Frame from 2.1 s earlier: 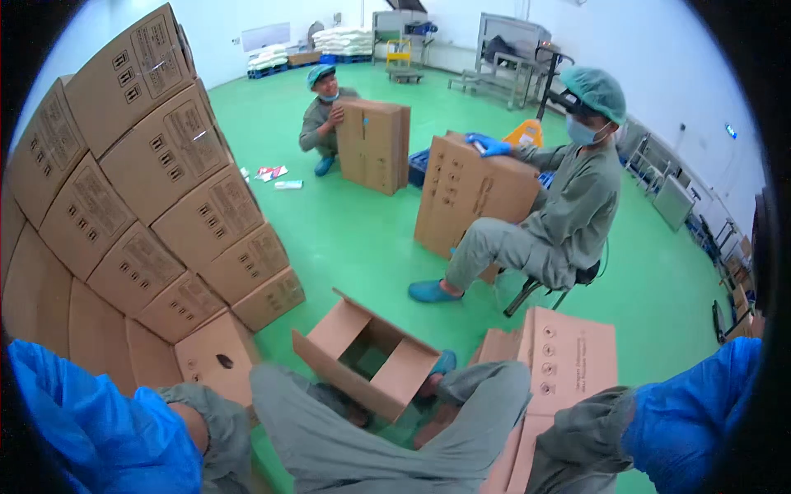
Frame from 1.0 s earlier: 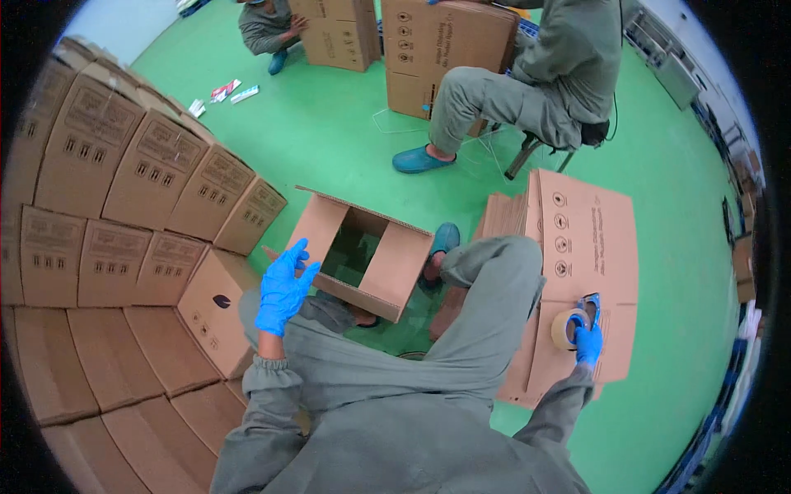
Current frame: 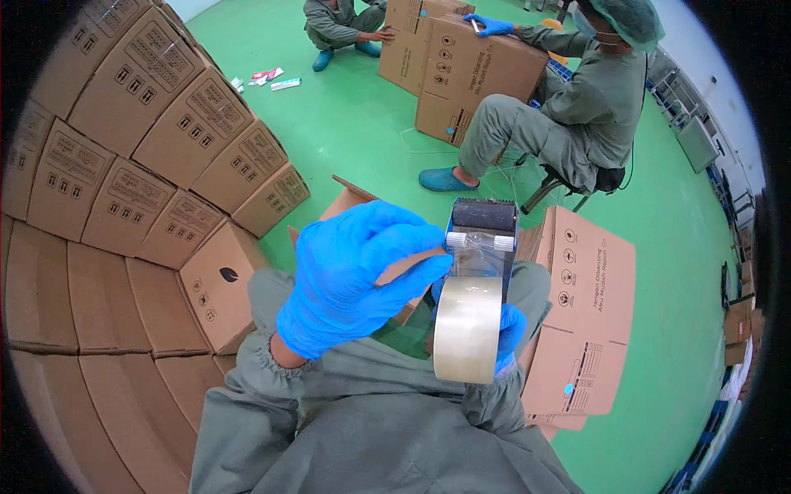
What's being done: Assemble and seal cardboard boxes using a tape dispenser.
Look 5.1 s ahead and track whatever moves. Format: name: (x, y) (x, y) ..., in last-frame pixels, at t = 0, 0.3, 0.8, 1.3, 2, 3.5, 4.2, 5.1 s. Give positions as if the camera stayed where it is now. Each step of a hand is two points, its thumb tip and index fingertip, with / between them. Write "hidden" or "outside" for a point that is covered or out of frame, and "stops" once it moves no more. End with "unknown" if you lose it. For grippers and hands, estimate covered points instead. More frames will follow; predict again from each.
blue tape dispenser with clear tape roll: (475, 290) (458, 303) (444, 302) (432, 302) (423, 303) (410, 305) (375, 310) (394, 269)
left hand: (431, 256)/(427, 246) (441, 264)/(457, 241) (423, 259)/(434, 247) (381, 223)/(378, 200) (399, 270)/(402, 259) (374, 296)/(379, 299) (346, 305)/(350, 303) (342, 241)/(330, 224)
right hand: (488, 319)/(446, 289) (484, 333)/(441, 297) (468, 329)/(431, 307) (462, 325)/(425, 309) (446, 333)/(418, 296) (422, 323)/(427, 269) (400, 331)/(390, 273) (412, 292)/(422, 246)

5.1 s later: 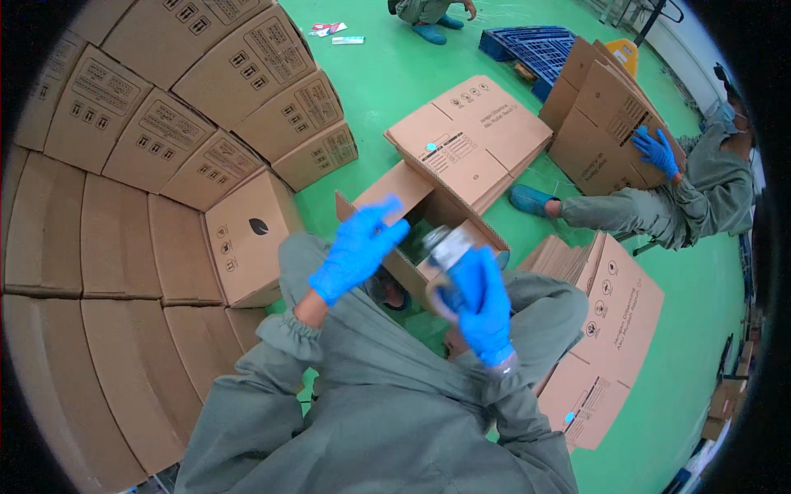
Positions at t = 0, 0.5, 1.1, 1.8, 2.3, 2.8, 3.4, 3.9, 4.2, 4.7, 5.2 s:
blue tape dispenser with clear tape roll: (452, 268) (459, 222) (436, 233) (432, 226) (395, 204) (391, 201) (475, 294) (453, 288) (457, 288) (472, 264) (539, 229)
brown cardboard box: (418, 235) (402, 207) (409, 209) (400, 216) (418, 233) (408, 218) (424, 229) (407, 216) (407, 217) (423, 207) (336, 263)
left hand: (404, 226)/(392, 202) (402, 214)/(393, 184) (423, 195)/(415, 175) (432, 185)/(420, 200) (393, 195)/(387, 201) (382, 166)/(380, 182) (400, 168)/(380, 184) (378, 155)/(360, 171) (377, 156)/(360, 173) (393, 160)/(370, 175) (191, 165)/(206, 156)
right hand: (464, 296)/(488, 251) (460, 240)/(472, 209) (445, 260)/(445, 223) (442, 253)/(438, 212) (412, 219)/(402, 193) (401, 218)/(392, 191) (486, 313)/(479, 285) (455, 295)/(453, 275) (460, 290)/(464, 279) (472, 279)/(487, 251) (513, 255)/(508, 232)

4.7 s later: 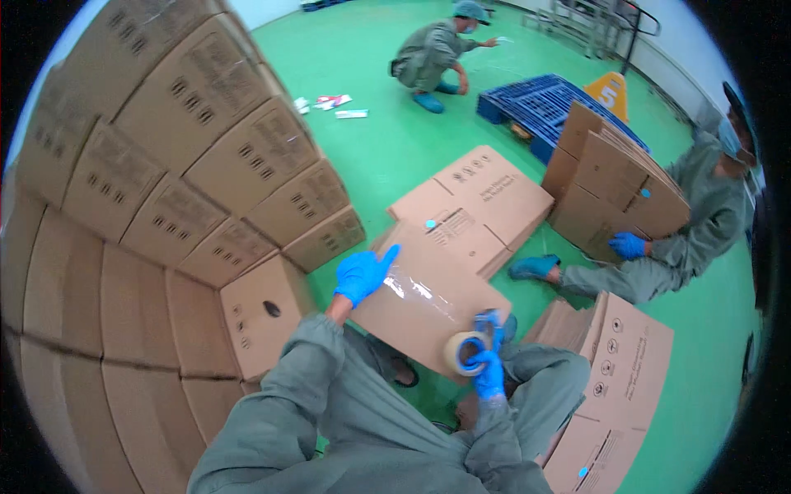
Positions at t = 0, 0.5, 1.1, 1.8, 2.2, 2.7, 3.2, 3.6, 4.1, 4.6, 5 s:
blue tape dispenser with clear tape roll: (476, 343) (538, 305) (498, 329) (486, 337) (492, 333) (560, 341) (606, 449) (584, 448) (583, 468) (583, 469) (594, 437)
brown cardboard box: (424, 300) (344, 360) (226, 311) (226, 314) (232, 309) (235, 299) stops
brown cardboard box: (476, 204) (476, 204) (476, 204) (476, 204) (476, 204) (476, 204) (476, 204) (476, 204) (473, 212) (456, 256) (468, 206)
left hand: (395, 255)/(375, 267) (210, 298)/(221, 281) (175, 383)/(194, 373) (276, 345)/(239, 333) (274, 334)/(243, 313) (324, 288)/(309, 275) (439, 314)/(431, 327) (457, 321)/(447, 322) (468, 287)/(456, 257) (440, 321)/(437, 299) (441, 264)/(446, 237)
right hand: (476, 358)/(491, 328) (513, 334)/(509, 310) (500, 343)/(497, 324) (488, 349)/(486, 334) (491, 347)/(493, 329) (555, 358)/(552, 336) (600, 452)/(603, 438) (574, 446)/(577, 439) (569, 459)/(581, 453) (575, 464)/(577, 455) (590, 434)/(591, 422)

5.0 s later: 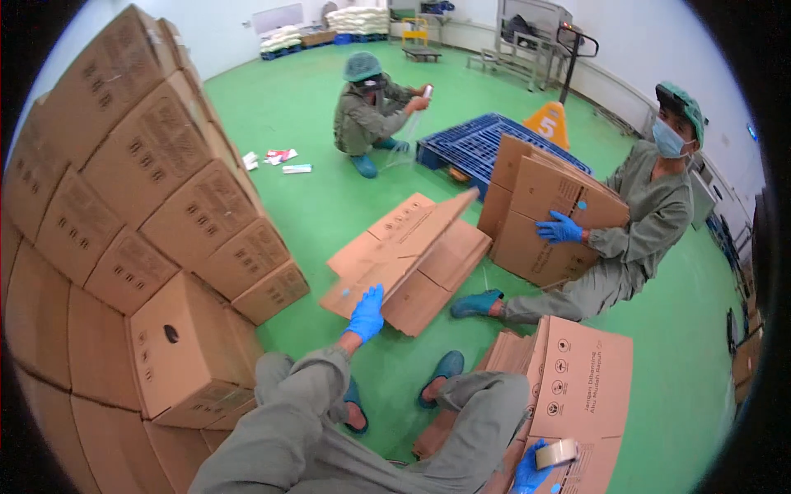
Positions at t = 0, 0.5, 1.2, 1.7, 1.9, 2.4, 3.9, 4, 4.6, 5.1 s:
blue tape dispenser with clear tape roll: (557, 453) (424, 369) (388, 380) (400, 311) (397, 324) (378, 394) (378, 360) (381, 357) (374, 375) (363, 374)
brown cardboard box: (402, 253) (333, 333) (345, 374) (369, 372) (365, 381) (352, 378) (342, 382) (338, 382) (349, 372) (340, 371)
left hand: (375, 311)/(377, 285) (372, 420)/(359, 404) (316, 346)/(294, 341) (363, 414)/(333, 394) (349, 425)/(343, 420) (336, 420)/(325, 417) (348, 392)/(326, 359) (321, 385)/(316, 360) (361, 355)/(349, 331) (369, 340)/(358, 351)
right hand: (552, 451)/(552, 439) (426, 378)/(439, 365) (376, 402)/(398, 379) (407, 326)/(415, 304) (404, 342)/(412, 318) (388, 405)/(392, 382) (386, 370)/(395, 347) (391, 360)/(397, 342) (382, 395)/(386, 361) (376, 396)/(370, 362)

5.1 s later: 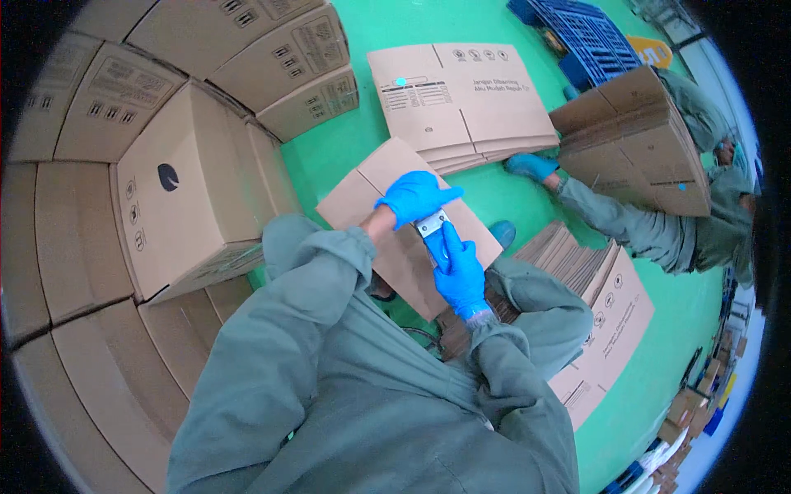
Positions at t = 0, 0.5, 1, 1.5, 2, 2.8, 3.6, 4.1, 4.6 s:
blue tape dispenser with clear tape roll: (435, 237) (391, 208) (378, 199) (414, 233) (464, 294) (454, 275) (492, 258) (548, 261) (518, 252)
brown cardboard box: (408, 228) (403, 222) (415, 230) (419, 229) (415, 222) (411, 218) (413, 221) (434, 199) (157, 161)
left hand: (457, 197)/(432, 203) (355, 124)/(342, 131) (368, 164)/(349, 172) (384, 160)/(364, 180) (372, 146)/(351, 164) (369, 140)/(354, 153) (388, 164)/(361, 170) (345, 123)/(282, 89) (87, 351)/(99, 353)
right hand: (443, 268)/(449, 224) (414, 241)/(404, 195) (401, 219)/(388, 187) (419, 244)/(416, 227) (474, 308)/(465, 279) (452, 279)/(461, 278) (492, 276)/(503, 250) (539, 281)/(540, 253) (517, 267)/(513, 250)

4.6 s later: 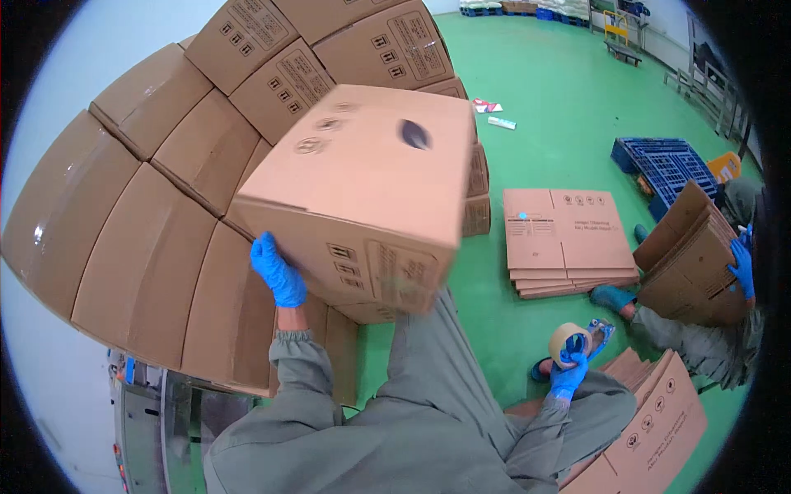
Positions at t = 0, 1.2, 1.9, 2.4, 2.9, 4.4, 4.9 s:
blue tape dispenser with clear tape roll: (580, 342) (595, 361) (573, 358) (575, 351) (551, 344) (575, 279) (551, 347)
brown cardboard box: (365, 191) (323, 194) stops
brown cardboard box: (569, 231) (569, 231) (566, 241) (586, 218) (548, 273) (514, 303) (517, 307)
left hand: (270, 233)/(276, 242) (509, 250)/(500, 243) (508, 306)/(514, 291) (547, 252)/(553, 242) (535, 295)/(527, 280) (480, 327)/(470, 308) (490, 372)/(468, 346)
right hand: (576, 354)/(576, 343) (590, 370)/(597, 359) (569, 361)/(590, 360) (572, 360)/(588, 350) (551, 349)/(554, 350) (567, 302)/(585, 281) (546, 356)/(564, 339)

